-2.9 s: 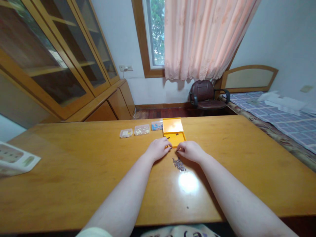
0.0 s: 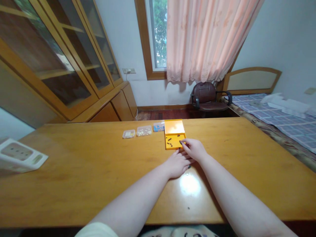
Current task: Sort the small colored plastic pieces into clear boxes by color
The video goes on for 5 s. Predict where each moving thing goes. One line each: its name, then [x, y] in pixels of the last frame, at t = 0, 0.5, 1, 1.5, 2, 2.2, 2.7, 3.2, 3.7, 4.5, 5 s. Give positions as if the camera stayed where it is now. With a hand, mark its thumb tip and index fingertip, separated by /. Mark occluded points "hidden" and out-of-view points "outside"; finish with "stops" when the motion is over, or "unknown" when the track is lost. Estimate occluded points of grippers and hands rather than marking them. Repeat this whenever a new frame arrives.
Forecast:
left hand: [190, 168]/[198, 161] [175, 149]/[175, 140] [168, 156]/[170, 155] [170, 157]/[172, 157] [170, 154]/[171, 155] [170, 153]/[171, 154] [166, 148]/[167, 148] [164, 153]/[162, 153] [164, 148]/[161, 150] [164, 161]/[161, 159] [163, 150]/[161, 151]
right hand: [182, 143]/[181, 143] [182, 144]/[181, 144] [185, 157]/[183, 156] [184, 155]/[181, 156] [181, 151]/[180, 151] [182, 146]/[181, 144] [182, 154]/[177, 153] [181, 151]/[180, 153] stops

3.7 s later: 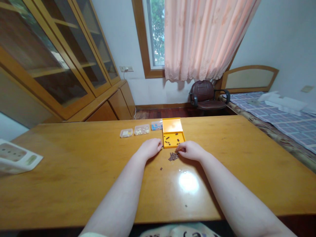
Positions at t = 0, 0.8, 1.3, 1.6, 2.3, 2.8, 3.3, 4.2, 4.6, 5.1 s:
left hand: [162, 147]/[159, 149] [162, 160]/[159, 158] [161, 149]/[159, 150] [166, 141]/[166, 138] [169, 153]/[170, 154] [170, 154]/[170, 154] [170, 151]/[170, 151] [170, 152]/[170, 153] [170, 147]/[170, 147] [172, 154]/[174, 154]
right hand: [180, 152]/[177, 152] [179, 151]/[177, 152] [179, 151]/[178, 152] [179, 151]/[178, 153] [178, 153]/[175, 154] [178, 151]/[177, 153] [178, 152]/[175, 153] [180, 144]/[178, 143] [179, 153]/[177, 154] [179, 153]/[177, 155]

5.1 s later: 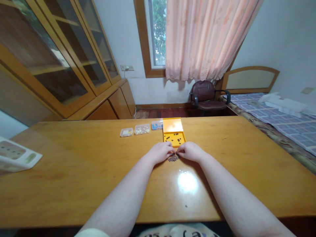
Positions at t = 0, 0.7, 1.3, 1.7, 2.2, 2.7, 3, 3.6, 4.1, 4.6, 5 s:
left hand: [172, 154]/[175, 154] [171, 153]/[172, 154] [171, 152]/[171, 153] [171, 151]/[171, 153] [170, 151]/[170, 152] [170, 152]/[169, 152] [170, 152]/[170, 152] [170, 148]/[171, 148] [171, 156]/[173, 157] [168, 143]/[169, 142] [171, 147]/[171, 148]
right hand: [179, 153]/[177, 155] [179, 145]/[178, 146] [178, 150]/[178, 152] [178, 156]/[175, 157] [178, 154]/[176, 156] [179, 154]/[177, 155] [178, 153]/[177, 155] [178, 146]/[178, 147] [179, 144]/[177, 143] [178, 147]/[178, 149] [175, 166]/[172, 170]

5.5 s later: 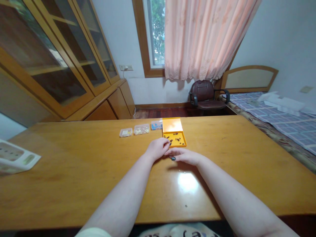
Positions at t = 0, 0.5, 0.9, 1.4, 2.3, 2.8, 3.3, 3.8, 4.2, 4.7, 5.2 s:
left hand: [169, 144]/[170, 146] [168, 142]/[169, 142] [166, 150]/[167, 151] [168, 153]/[170, 154] [168, 152]/[167, 153] [166, 143]/[167, 142] [170, 152]/[171, 151] [169, 151]/[170, 151] [170, 151]/[170, 150] [170, 152]/[170, 151] [169, 148]/[168, 147]
right hand: [173, 161]/[165, 155] [179, 142]/[180, 149] [180, 150]/[184, 154] [181, 143]/[182, 147] [181, 153]/[180, 154] [181, 152]/[180, 153] [180, 151]/[178, 150] [184, 156]/[180, 153] [184, 155]/[181, 155] [183, 147]/[182, 147] [181, 154]/[178, 154]

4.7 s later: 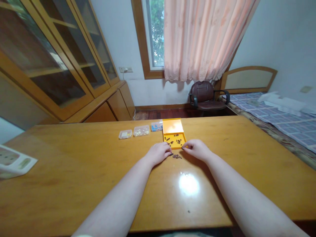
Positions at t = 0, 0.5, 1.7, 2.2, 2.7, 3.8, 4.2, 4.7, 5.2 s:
right hand: [184, 148]/[183, 149] [183, 156]/[180, 156] [182, 149]/[181, 148] [181, 154]/[178, 154] [180, 156]/[177, 156] [180, 150]/[177, 151] [179, 156]/[175, 156] stops

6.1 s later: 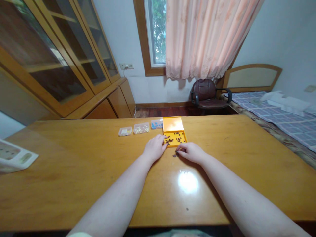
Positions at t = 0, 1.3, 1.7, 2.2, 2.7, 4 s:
left hand: [167, 144]/[167, 140] [171, 154]/[173, 154] [171, 154]/[171, 155] [168, 143]/[169, 141] [174, 155]/[173, 156] [175, 157]/[177, 155]
right hand: [179, 152]/[177, 153] [179, 152]/[179, 154] [183, 143]/[181, 141] [182, 152]/[181, 152] [182, 152]/[182, 154] [180, 151]/[180, 152]

